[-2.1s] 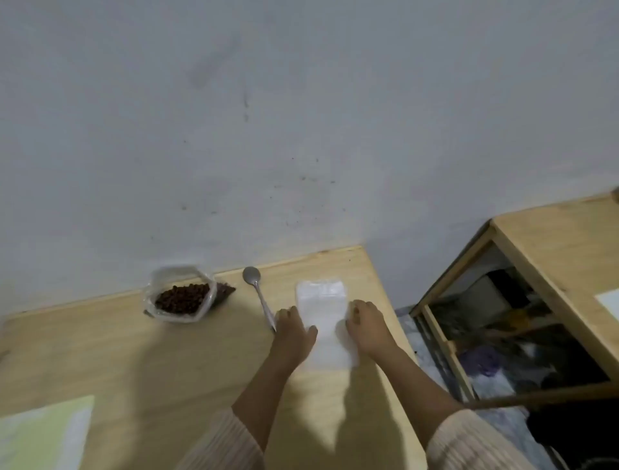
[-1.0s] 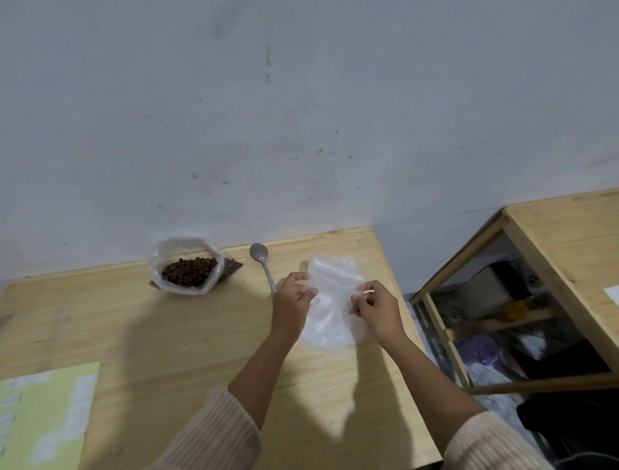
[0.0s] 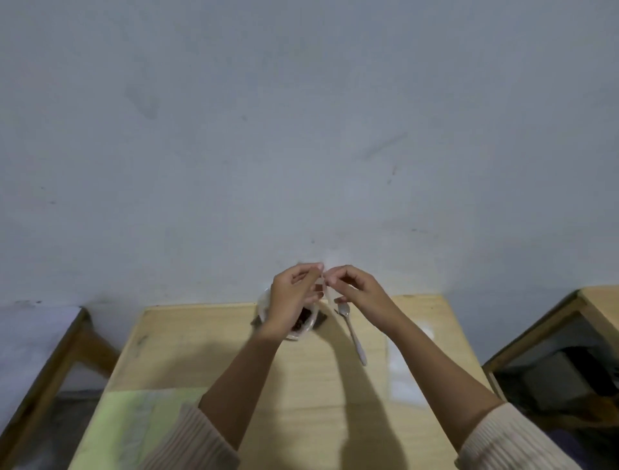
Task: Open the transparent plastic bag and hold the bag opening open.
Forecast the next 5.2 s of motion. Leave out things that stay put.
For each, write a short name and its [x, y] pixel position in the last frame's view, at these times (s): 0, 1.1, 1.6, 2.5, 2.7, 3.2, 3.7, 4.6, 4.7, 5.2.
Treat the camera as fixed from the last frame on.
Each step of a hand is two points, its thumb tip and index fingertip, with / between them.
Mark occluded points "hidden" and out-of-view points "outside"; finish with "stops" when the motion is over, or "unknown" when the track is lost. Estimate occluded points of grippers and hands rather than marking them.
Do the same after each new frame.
transparent zip plastic bag: [328, 294] [265, 310] [268, 312] [261, 324] [261, 321] [251, 323] [262, 327] [257, 322] [259, 323] [251, 323]
left hand: [322, 267]/[325, 267] [266, 289]/[273, 287] [267, 291]/[274, 287] [260, 304]/[265, 302] [260, 302]/[261, 301] [248, 308]/[250, 313] [241, 308]/[242, 314] [277, 357]/[246, 277] [277, 356]/[250, 282] [266, 348]/[254, 292]
right hand: [329, 281]/[328, 284] [266, 274]/[268, 290] [264, 274]/[270, 291] [254, 288]/[262, 301] [266, 290]/[263, 304] [262, 303]/[257, 316] [274, 314]/[276, 330] [263, 324]/[253, 326] [254, 327]/[257, 321] [241, 327]/[251, 325]

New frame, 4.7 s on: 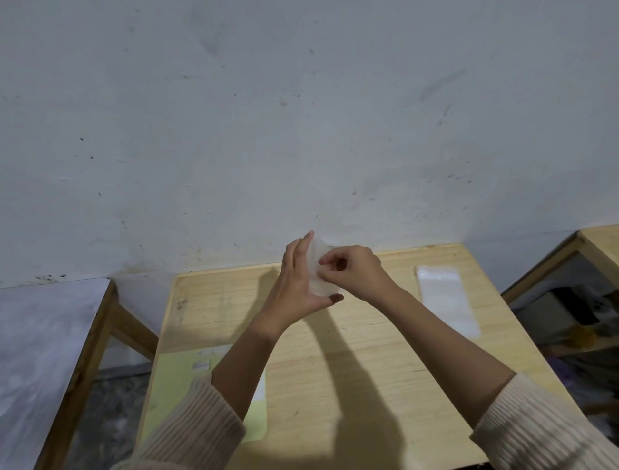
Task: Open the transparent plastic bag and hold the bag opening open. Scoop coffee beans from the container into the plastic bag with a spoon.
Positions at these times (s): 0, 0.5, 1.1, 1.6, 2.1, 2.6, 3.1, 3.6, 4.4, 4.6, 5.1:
transparent zip plastic bag: [322, 268] [312, 270] [310, 267] [298, 263] [306, 273] [300, 269] [279, 276] [288, 283] [292, 286] [287, 291] [288, 290]
metal spoon: [378, 265] [378, 265] [378, 265] [378, 265] [384, 267] [363, 256] [348, 255] [352, 267] [350, 261] [349, 273] [352, 273]
left hand: [343, 297]/[310, 230] [331, 292]/[313, 241] [323, 281]/[310, 241] [316, 274]/[295, 236] [326, 283]/[301, 247] [321, 280]/[296, 243] [301, 290]/[275, 248] [308, 298]/[286, 253] [309, 303]/[290, 257] [305, 307]/[284, 260] [306, 305]/[285, 259]
right hand: [321, 272]/[320, 267] [306, 273]/[313, 272] [309, 277]/[309, 257] [371, 260]/[370, 258] [387, 277]/[387, 285] [377, 266]/[374, 262] [366, 249]/[357, 255] [374, 263]/[367, 265] [368, 260]/[360, 261] [357, 272]/[348, 273] [370, 275]/[363, 272]

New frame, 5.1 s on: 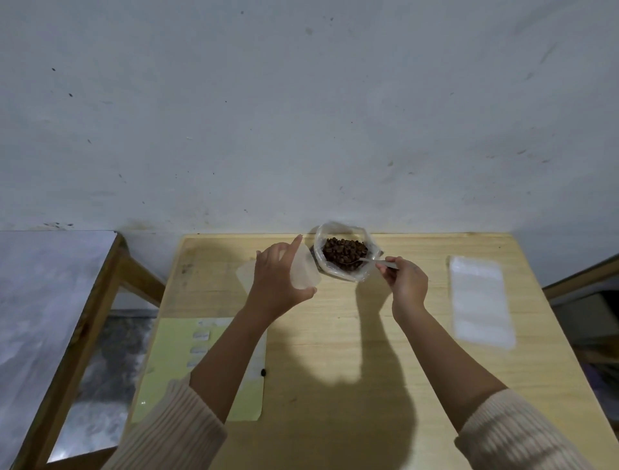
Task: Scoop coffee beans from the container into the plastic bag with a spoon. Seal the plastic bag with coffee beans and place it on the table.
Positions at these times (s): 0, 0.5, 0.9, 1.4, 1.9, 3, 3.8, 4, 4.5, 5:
transparent zip plastic bag: [298, 270] [321, 260] [299, 261] [291, 267] [314, 262] [288, 266] [312, 259] [312, 274] [321, 261] [320, 272]
metal spoon: [373, 261] [368, 251] [373, 254] [363, 265] [365, 252] [351, 263] [361, 273] stops
left hand: [317, 289]/[297, 235] [335, 281]/[315, 225] [316, 284]/[295, 231] [310, 285]/[289, 231] [329, 284]/[311, 228] [309, 291]/[283, 236] [335, 275]/[310, 221] [324, 264]/[300, 221] [306, 224]/[307, 218] [306, 230]/[309, 227]
right hand: [395, 263]/[387, 260] [391, 245]/[381, 247] [399, 257]/[387, 256] [384, 266]/[376, 264] [392, 245]/[381, 248] [367, 269]/[359, 265] [325, 266]/[318, 265] [334, 254]/[326, 253] [348, 239]/[349, 233] [339, 243]/[343, 226]

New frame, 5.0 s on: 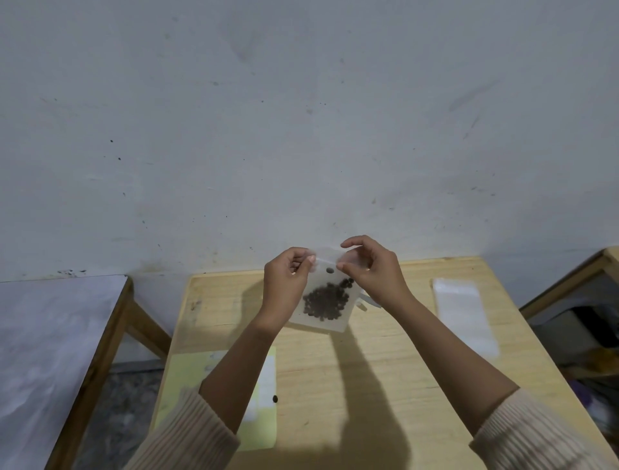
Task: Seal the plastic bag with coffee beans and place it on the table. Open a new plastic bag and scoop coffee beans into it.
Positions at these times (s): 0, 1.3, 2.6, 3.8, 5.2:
transparent zip plastic bag: [326, 291] [323, 295] [331, 318] [373, 395] [366, 389]
left hand: [312, 256]/[315, 253] [311, 268]/[310, 256] [311, 281]/[301, 265] [356, 342]/[348, 325] [458, 297]/[445, 282]
right hand: [340, 266]/[342, 251] [347, 272]/[347, 265] [352, 275]/[348, 269] [384, 348]/[378, 334] [489, 299]/[496, 298]

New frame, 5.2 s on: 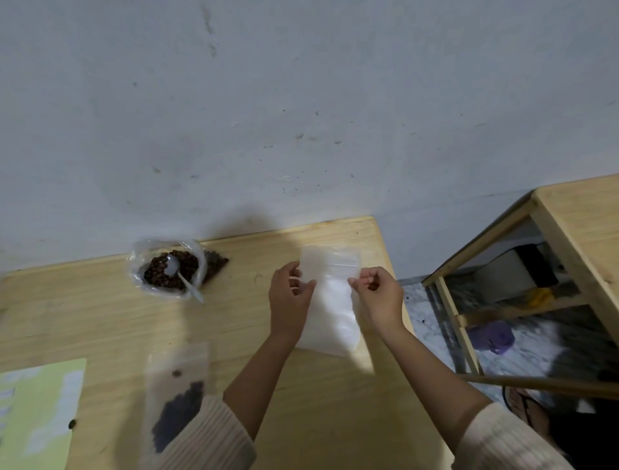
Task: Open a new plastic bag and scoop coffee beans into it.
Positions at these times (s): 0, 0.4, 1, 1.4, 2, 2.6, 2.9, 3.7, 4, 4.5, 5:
transparent zip plastic bag: [330, 298] [328, 297] [312, 289] [163, 275] [6, 329] [28, 327] [56, 316] [103, 324] [102, 312] [95, 302] [21, 318]
left hand: [312, 281]/[300, 262] [311, 284]/[297, 261] [290, 248]/[287, 232] [136, 247]/[140, 233] outside [20, 307]/[26, 291] [37, 309]/[44, 312] [67, 315]/[76, 319] [70, 311]/[76, 308] [58, 312]/[60, 315] [47, 367]/[7, 248]
right hand: [352, 280]/[359, 278] [358, 275]/[355, 270] [331, 251]/[320, 237] [187, 233]/[176, 229] outside/[10, 284] [35, 287]/[9, 293] [69, 290]/[60, 295] [113, 300]/[116, 316] [99, 309]/[92, 329] [106, 305]/[110, 328] [43, 302]/[32, 326]

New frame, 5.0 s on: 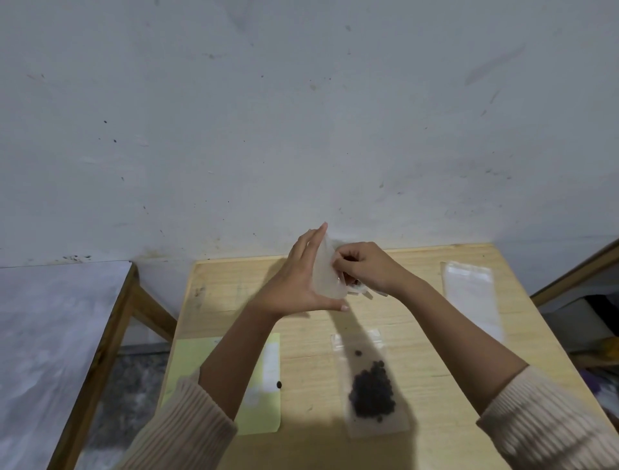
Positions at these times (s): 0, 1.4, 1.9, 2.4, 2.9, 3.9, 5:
transparent zip plastic bag: [329, 270] [315, 274] [319, 282] [326, 286] [328, 289] [338, 285] [323, 287]
metal spoon: [364, 292] hidden [357, 275] [365, 255] [362, 275] [389, 268] [380, 268]
left hand: [350, 306]/[326, 221] [334, 293]/[319, 244] [340, 300]/[318, 257] [349, 297]/[324, 257] [351, 306]/[327, 262] [361, 303]/[334, 261] [343, 302]/[321, 255]
right hand: [336, 263]/[342, 275] [337, 264]/[336, 259] [370, 284]/[372, 279] [380, 252]/[371, 251] [367, 270]/[360, 270] [415, 260]/[406, 262] [406, 267]/[396, 266]

